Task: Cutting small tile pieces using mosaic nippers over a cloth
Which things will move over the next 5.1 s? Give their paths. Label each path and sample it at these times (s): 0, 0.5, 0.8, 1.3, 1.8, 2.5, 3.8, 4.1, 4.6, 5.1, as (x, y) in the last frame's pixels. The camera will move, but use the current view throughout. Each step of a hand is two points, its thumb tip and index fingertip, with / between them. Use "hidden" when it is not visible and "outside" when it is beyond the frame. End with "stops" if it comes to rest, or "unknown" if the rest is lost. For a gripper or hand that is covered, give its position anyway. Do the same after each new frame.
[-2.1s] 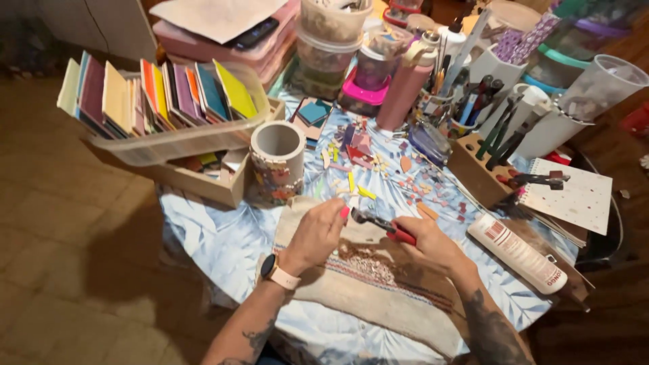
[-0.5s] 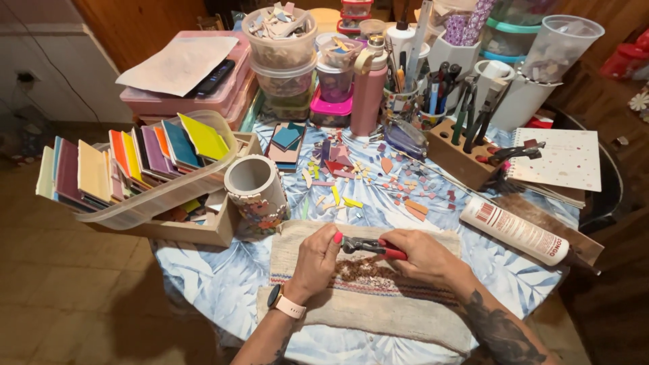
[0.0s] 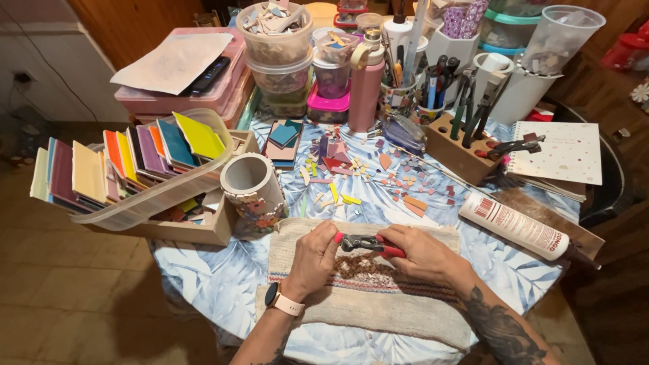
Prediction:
right hand: (389, 261)/(377, 241) (394, 258)/(387, 243) (394, 260)/(384, 242) (394, 261)/(378, 239) (390, 258)/(385, 247) (390, 259)/(390, 250) (387, 255)/(380, 242) (386, 254)/(377, 238) (389, 257)/(385, 240) (392, 260)/(377, 238)

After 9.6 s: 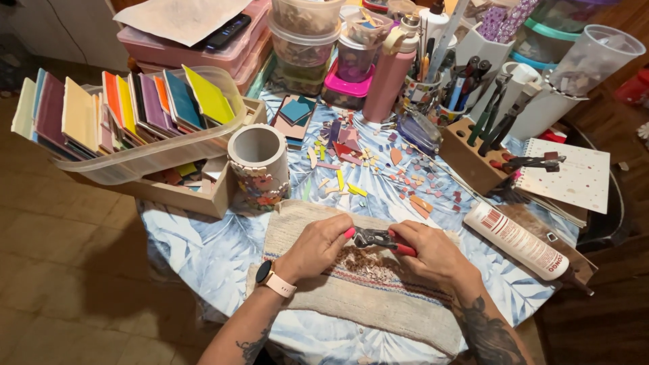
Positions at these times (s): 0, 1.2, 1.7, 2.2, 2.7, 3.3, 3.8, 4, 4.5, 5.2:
right hand: (399, 259)/(387, 232) (397, 258)/(385, 234) (396, 257)/(388, 234) (397, 257)/(398, 243) (396, 260)/(386, 235) (393, 254)/(385, 235) (397, 258)/(387, 235) (397, 257)/(389, 237) (400, 257)/(398, 246) (397, 258)/(387, 233)

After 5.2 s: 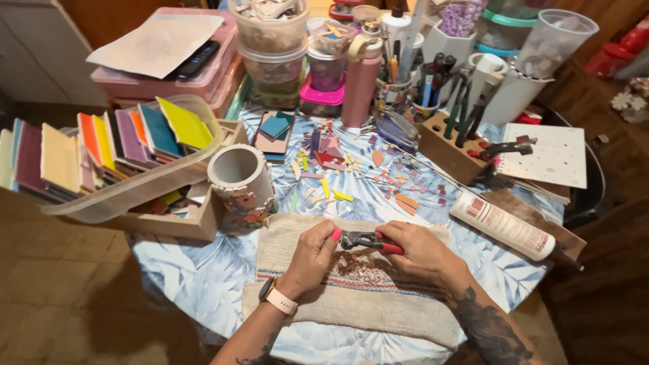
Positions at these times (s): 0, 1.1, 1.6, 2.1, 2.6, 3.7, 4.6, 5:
right hand: (386, 258)/(374, 235) (386, 256)/(380, 238) (389, 257)/(385, 244) stops

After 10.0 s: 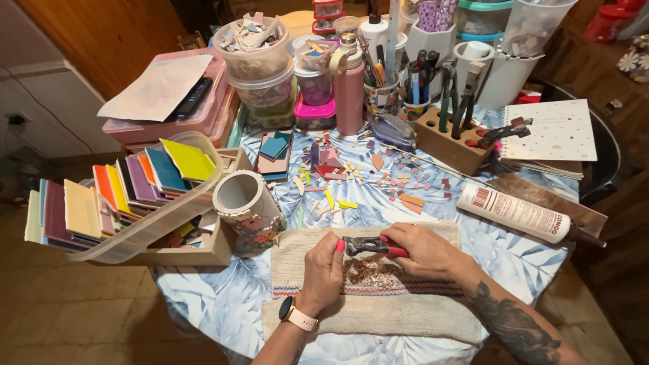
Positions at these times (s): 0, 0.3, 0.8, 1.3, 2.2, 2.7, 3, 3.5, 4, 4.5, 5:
red-handled mosaic nippers: (377, 245) (378, 246) (378, 246) (378, 247) (408, 302) stops
left hand: (340, 242)/(337, 257) (340, 242)/(338, 259) (339, 243)/(337, 258) (341, 245)/(338, 260) (338, 242)/(338, 260) (341, 247)/(344, 262) (344, 247)/(345, 266) (343, 254)/(352, 249) (325, 253)/(334, 233) stops
right hand: (390, 260)/(382, 239) (389, 258)/(388, 245) (383, 258)/(383, 242) (397, 256)/(390, 244) (405, 311)/(413, 279) (400, 319)/(408, 269) (393, 298)/(393, 259) (351, 245)/(345, 236) (366, 209)/(363, 210) stops

